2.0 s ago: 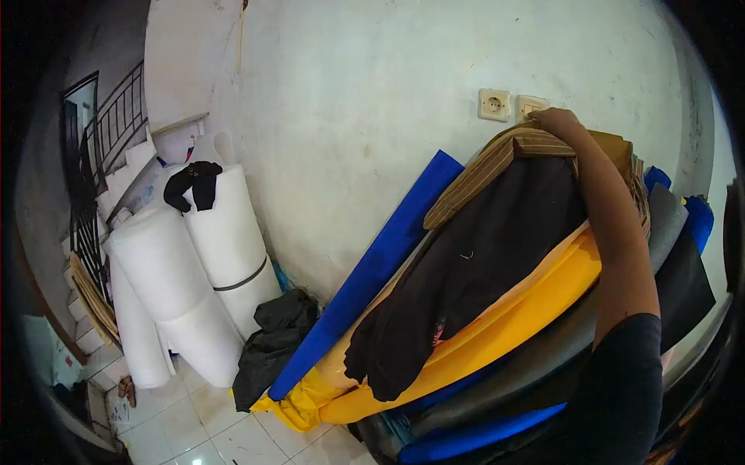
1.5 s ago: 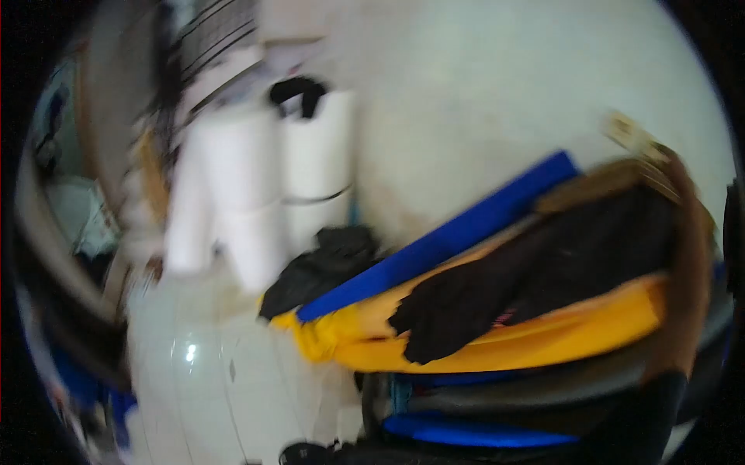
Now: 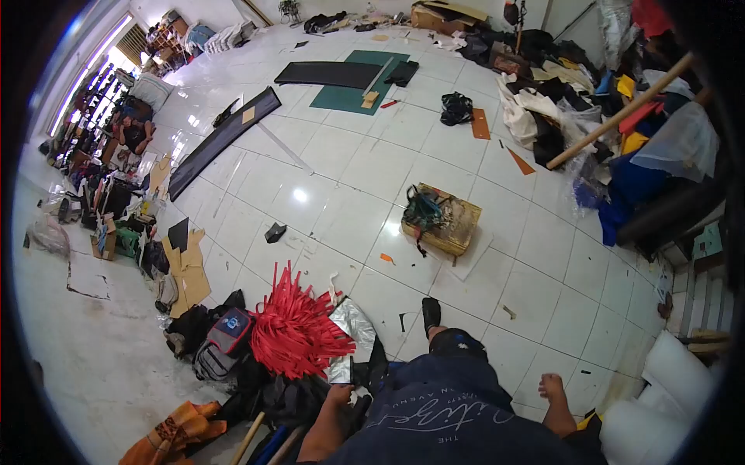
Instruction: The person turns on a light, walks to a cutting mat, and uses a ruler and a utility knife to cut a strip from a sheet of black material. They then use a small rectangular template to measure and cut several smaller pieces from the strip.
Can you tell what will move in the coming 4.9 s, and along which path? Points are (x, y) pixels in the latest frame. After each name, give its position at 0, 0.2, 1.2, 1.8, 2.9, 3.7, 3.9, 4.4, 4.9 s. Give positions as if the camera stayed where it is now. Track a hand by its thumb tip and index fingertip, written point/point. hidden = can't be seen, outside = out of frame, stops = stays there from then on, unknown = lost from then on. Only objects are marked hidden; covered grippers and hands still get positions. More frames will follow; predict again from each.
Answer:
left hand: (354, 382)/(350, 390) (326, 362)/(326, 366) (246, 129)/(246, 133) (264, 83)/(263, 88) (319, 64)/(318, 65) (366, 71)/(372, 68) stops
right hand: (541, 369)/(540, 371) (535, 308)/(536, 314) (389, 138)/(397, 147) (331, 55)/(338, 58) (318, 88)/(320, 93) (363, 86)/(370, 86) (362, 88)/(368, 85) (360, 85)/(368, 83) (364, 88)/(371, 88)

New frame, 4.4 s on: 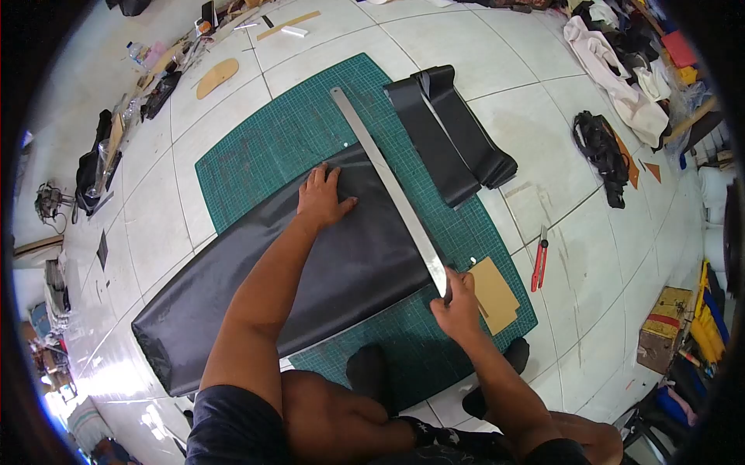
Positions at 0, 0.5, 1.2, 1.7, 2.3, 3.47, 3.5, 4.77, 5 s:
long steel ruler: (395, 192) (377, 221) (378, 218) (376, 215) (373, 216) (375, 221) stops
tan rectangular cardboard template: (492, 295) (491, 294) (491, 295) (391, 179) (379, 180) (453, 252) (461, 265) (451, 302) (451, 301)
left hand: (353, 202)/(334, 167) (353, 204)/(336, 166) (366, 219)/(341, 163) stops
right hand: (435, 299)/(448, 270) (451, 291)/(471, 272) (487, 281)/(496, 266) (383, 158)/(398, 151) (371, 163)/(387, 149) (453, 233)/(459, 225) (461, 245)/(468, 242) (446, 287)/(453, 270) (446, 286)/(454, 270)

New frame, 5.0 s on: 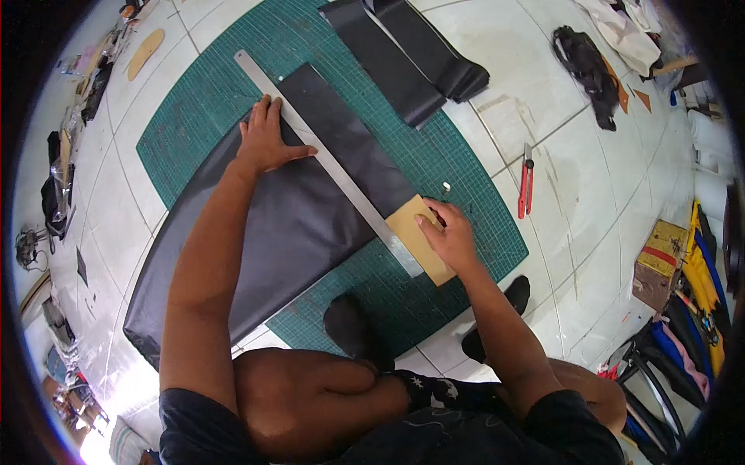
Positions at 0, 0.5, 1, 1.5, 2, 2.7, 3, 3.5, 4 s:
red utility knife: (526, 184) (526, 184) (526, 184) (526, 184) (529, 175) (399, 131) (309, 108) (291, 98) (318, 130)
tan rectangular cardboard template: (423, 239) (419, 242) (406, 247) (415, 251) (449, 199) stops
left hand: (312, 155)/(276, 99) (313, 155)/(275, 98) (313, 156)/(273, 99) (312, 157)/(272, 101) (317, 157)/(281, 110) (327, 174)/(281, 112) stops
right hand: (419, 219)/(426, 200) (418, 220)/(427, 201) (416, 218)/(424, 199) (422, 219)/(430, 200) (521, 171)/(533, 172) (393, 147)/(387, 125) (311, 124)/(325, 116) (295, 114)/(308, 103) (322, 150)/(332, 144)

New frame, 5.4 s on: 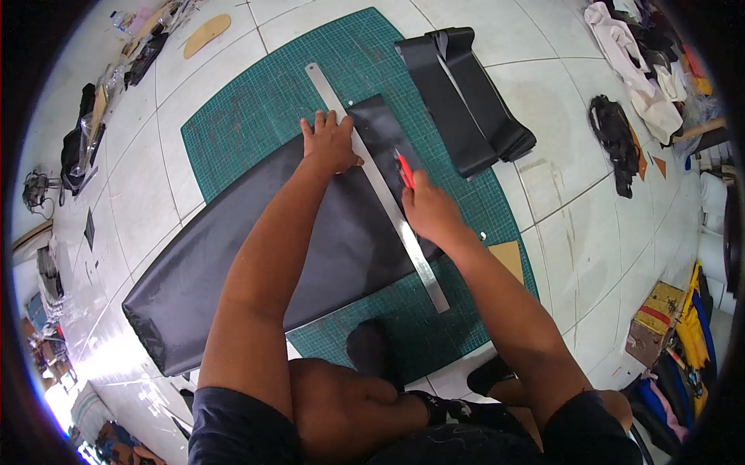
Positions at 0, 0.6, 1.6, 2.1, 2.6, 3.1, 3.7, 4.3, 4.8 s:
red utility knife: (406, 174) (359, 122) (398, 200) (457, 301) (527, 247) stops
black material strip: hidden hidden hidden (406, 178) (406, 178) (413, 178) (439, 114) (464, 102) (462, 101)
left hand: (359, 161)/(342, 121) (352, 161)/(335, 97) (354, 164)/(351, 105) (354, 166)/(351, 105) (363, 115)/(349, 99) (392, 107)/(387, 102) (411, 23)/(391, 19) (331, 105)/(315, 88) (324, 165)/(314, 138)
right hand: (406, 186)/(412, 175) (358, 145)/(367, 142) (400, 219)/(401, 214) (459, 315)/(458, 298) (520, 249)/(525, 255) (482, 232)/(504, 212) (471, 186)/(476, 176) (488, 157)/(509, 149) (417, 281)/(433, 262)

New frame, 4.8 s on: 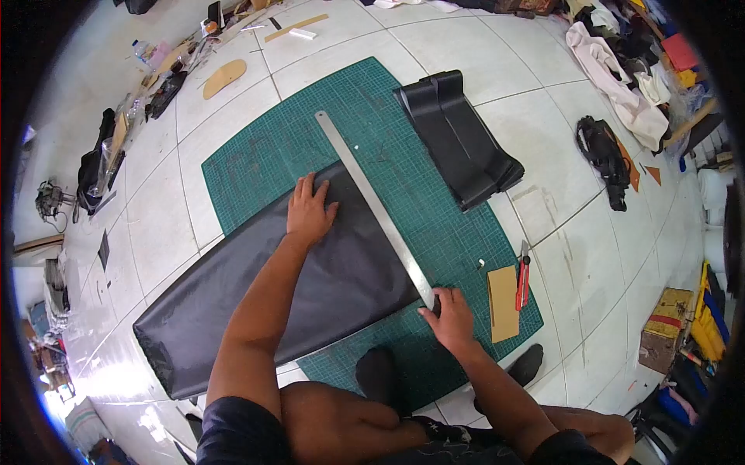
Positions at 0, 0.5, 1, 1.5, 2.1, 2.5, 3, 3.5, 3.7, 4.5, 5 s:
long steel ruler: (378, 213) (354, 234) (360, 246) (362, 244) (361, 238) (361, 239) (357, 239) (358, 240) (359, 241) (360, 249) (358, 249)
tan rectangular cardboard template: (503, 303) (503, 303) (501, 300) (490, 296) (359, 195) (356, 198) (366, 202) (357, 198) (364, 199) (430, 323) (429, 324)
left hand: (334, 203)/(325, 179) (334, 204)/(320, 180) (345, 216)/(326, 178) (344, 228)/(324, 180) (344, 234)/(318, 180) stops
right hand: (421, 307)/(436, 288) (396, 334)/(411, 317) (489, 284)/(510, 268) (489, 270)/(506, 256) (358, 169)/(369, 165) (354, 174)/(367, 169) (366, 186)/(374, 175) (350, 174)/(363, 168) (358, 172)/(369, 166) (429, 303)/(435, 291) (428, 306)/(432, 292)

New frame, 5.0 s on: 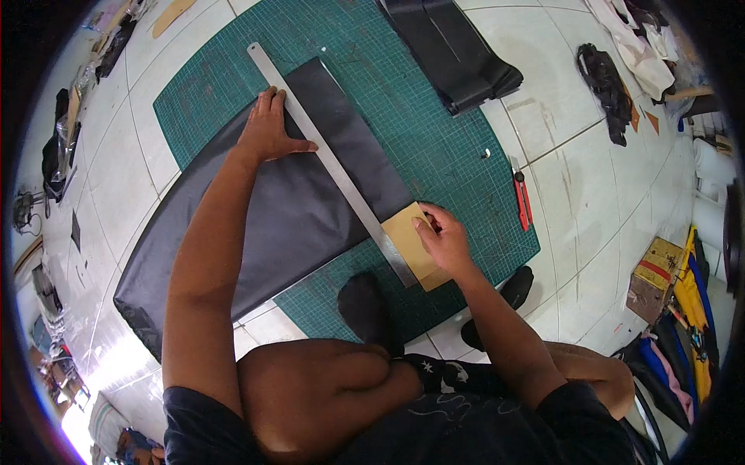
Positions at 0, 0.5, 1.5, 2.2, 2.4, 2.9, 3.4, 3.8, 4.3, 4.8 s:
red utility knife: (521, 198) (521, 198) (521, 198) (534, 188) (493, 136) (299, 91) (292, 87) (320, 136) (390, 233) (402, 238)
tan rectangular cardboard template: (417, 245) (417, 246) (377, 142) (404, 159) stops
right hand: (415, 223)/(418, 208) (414, 223)/(418, 207) (378, 105)/(386, 112) (522, 189)/(533, 179) (478, 147)/(481, 135) (306, 122)/(314, 106) (294, 109)/(304, 91) (321, 156)/(337, 145) (388, 252)/(384, 226) (401, 252)/(400, 230)

